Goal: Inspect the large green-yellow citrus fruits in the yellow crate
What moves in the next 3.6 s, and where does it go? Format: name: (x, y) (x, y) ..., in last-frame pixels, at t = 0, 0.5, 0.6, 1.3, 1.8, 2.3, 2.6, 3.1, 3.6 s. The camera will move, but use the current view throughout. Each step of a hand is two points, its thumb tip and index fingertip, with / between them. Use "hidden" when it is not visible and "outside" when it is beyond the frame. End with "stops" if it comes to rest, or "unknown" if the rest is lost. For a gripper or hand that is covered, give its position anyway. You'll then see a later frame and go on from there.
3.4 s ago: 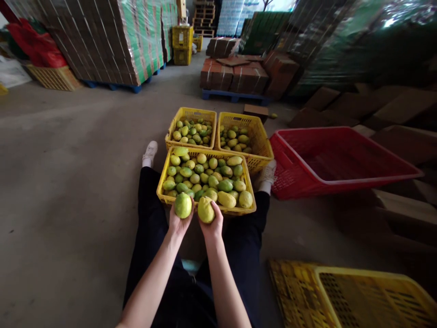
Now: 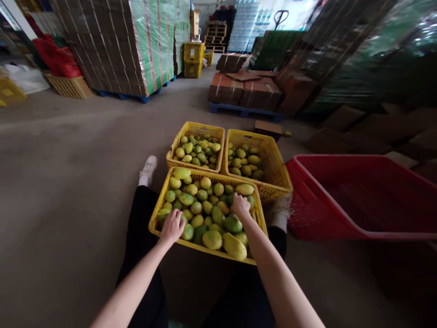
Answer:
large green citrus fruit with pale patch: (231, 200) (289, 253) (292, 286) outside outside (234, 276) (224, 279) (243, 283) (232, 292)
bumpy yellow citrus fruit: hidden hidden hidden hidden (208, 201) (198, 235) (193, 263) (183, 263) (192, 284)
left hand: (185, 219)/(185, 218) (183, 219)/(185, 217) (181, 219)/(185, 216) (204, 213)/(211, 208) (208, 207)/(208, 201) (198, 245)/(193, 227) (203, 288)/(190, 244) (191, 289)/(179, 242) (207, 319)/(188, 261)
right hand: (227, 189)/(238, 198) (299, 249)/(278, 237) (301, 281)/(282, 266) outside/(257, 317) outside/(267, 321) (225, 278)/(232, 258) (207, 284)/(221, 249) (251, 297)/(241, 264) (219, 313)/(239, 269)

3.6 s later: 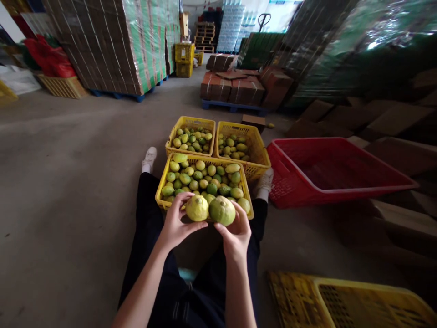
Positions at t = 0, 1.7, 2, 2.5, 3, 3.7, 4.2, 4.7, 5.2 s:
large green citrus fruit with pale patch: (223, 211) (211, 220) (212, 218) (211, 221) (212, 222) (210, 222) (199, 208) (182, 209) (180, 216)
bumpy yellow citrus fruit: (197, 209) (179, 207) (182, 210) (182, 212) (179, 213) (181, 217) (186, 222) (173, 237) (199, 218)
left hand: (207, 224)/(193, 197) (175, 196)/(181, 195) (180, 196)/(186, 200) (178, 199)/(186, 200) (175, 199)/(185, 196) (178, 199)/(186, 201) (183, 204)/(190, 194) (174, 201)/(183, 204) (176, 198)/(182, 207)
right hand: (215, 220)/(227, 202) (213, 207)/(208, 207) (217, 204)/(213, 206) (217, 207)/(211, 209) (216, 210)/(209, 210) (214, 207)/(208, 208) (197, 208)/(199, 199) (167, 244)/(171, 220) (189, 224)/(198, 206)

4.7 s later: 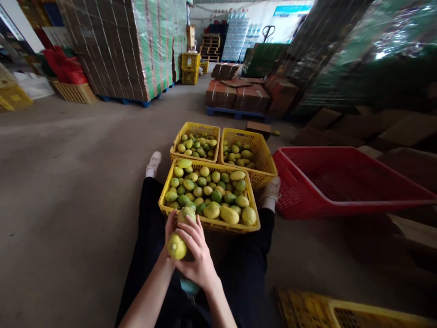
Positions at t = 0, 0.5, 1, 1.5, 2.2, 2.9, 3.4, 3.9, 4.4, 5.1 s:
large green citrus fruit with pale patch: (186, 217) (184, 224) (191, 227) (200, 232) (181, 192) (200, 173) (208, 171) (202, 175) (199, 170) (201, 174)
bumpy yellow citrus fruit: (177, 246) (204, 227) (212, 229) (222, 237) (201, 198) (219, 180) (223, 178) (221, 183) (219, 174) (224, 183)
left hand: (178, 209)/(187, 212) (181, 206)/(186, 215) (187, 207)/(192, 214) (197, 212)/(199, 211) (169, 175)/(180, 180) (201, 160)/(202, 165) (207, 158)/(211, 162) (199, 166)/(207, 170) (197, 159)/(202, 160) (199, 169)/(209, 168)
right hand: (170, 254)/(175, 228) (193, 234)/(202, 214) (199, 237)/(208, 215) (209, 243)/(217, 222) (187, 206)/(202, 188) (212, 182)/(219, 176) (221, 176)/(224, 175) (223, 172)/(219, 180) (219, 176)/(222, 171) (225, 171)/(222, 178)

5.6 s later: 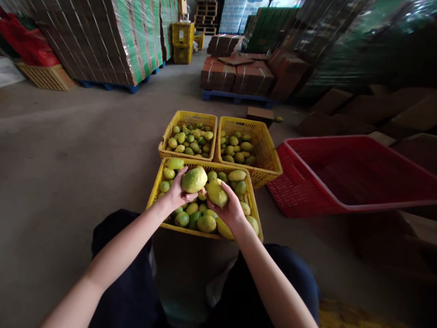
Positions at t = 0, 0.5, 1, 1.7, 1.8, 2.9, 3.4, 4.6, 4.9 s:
large green citrus fruit with pale patch: (194, 179) (203, 177) (205, 177) (196, 178) (198, 178) (202, 179) (198, 180) (195, 180) (179, 170)
bumpy yellow citrus fruit: (217, 192) (220, 185) (223, 185) (228, 185) (232, 189) (232, 189) (229, 189) (225, 191) (203, 207)
left hand: (192, 164)/(202, 179) (211, 186)/(199, 170) (209, 188)/(202, 167) (195, 164)/(203, 162) (196, 165)/(205, 161) (198, 169)/(206, 160) (193, 167)/(203, 159) (190, 170)/(198, 161) (173, 165)/(179, 158)
right hand: (218, 181)/(216, 185) (210, 187)/(221, 177) unknown

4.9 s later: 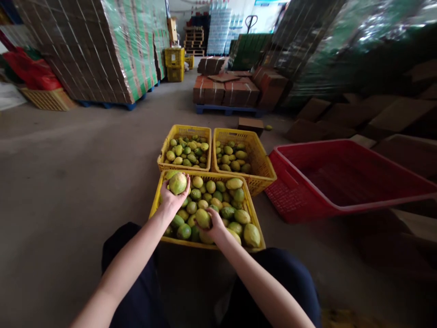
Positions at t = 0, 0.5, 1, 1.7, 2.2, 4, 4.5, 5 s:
large green citrus fruit with pale patch: (178, 183) (171, 180) (195, 215) hidden hidden hidden hidden hidden
smooth yellow citrus fruit: hidden hidden (216, 206) (216, 206) (216, 206) (209, 192) (200, 208) (190, 200)
dark green citrus fruit: (212, 214) (212, 214) (212, 214) (212, 214) (211, 213) (245, 195) (219, 214) (215, 216)
left hand: (171, 178)/(177, 171) (165, 176)/(171, 167) (196, 201)/(200, 200) (210, 208)/(205, 207) (220, 220)/(211, 211) (207, 194)/(209, 189) (192, 193)/(202, 196) (183, 187)/(200, 191)
right hand: (203, 209)/(204, 208) (208, 184)/(210, 182) (244, 189)/(243, 180) (268, 191)/(267, 182) (265, 193)/(266, 185) (247, 183)/(242, 182) (226, 197)/(219, 204) (224, 204)/(213, 208)

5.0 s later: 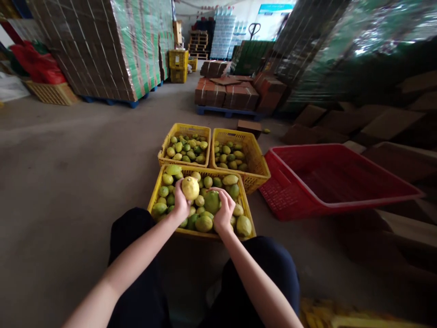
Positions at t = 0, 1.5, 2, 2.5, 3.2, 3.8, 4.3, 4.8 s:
smooth yellow citrus fruit: (190, 189) (193, 191) (193, 194) (187, 188) (188, 187) (187, 184) (183, 185) (180, 186)
dark green citrus fruit: (212, 201) (208, 195) (211, 197) (207, 193) (212, 194) stops
left hand: (183, 177)/(199, 182) (186, 185)/(195, 184) (187, 179)/(192, 181) (181, 178)/(186, 181) (183, 176)/(192, 179) (182, 176)/(192, 176) (177, 176)/(186, 174) (174, 179)/(183, 177)
right hand: (220, 190)/(210, 194) (211, 185)/(209, 188) (211, 189)/(212, 185) (205, 185)/(212, 186) (214, 182)/(210, 185) (215, 181)/(210, 185) (216, 186)/(212, 187) unknown

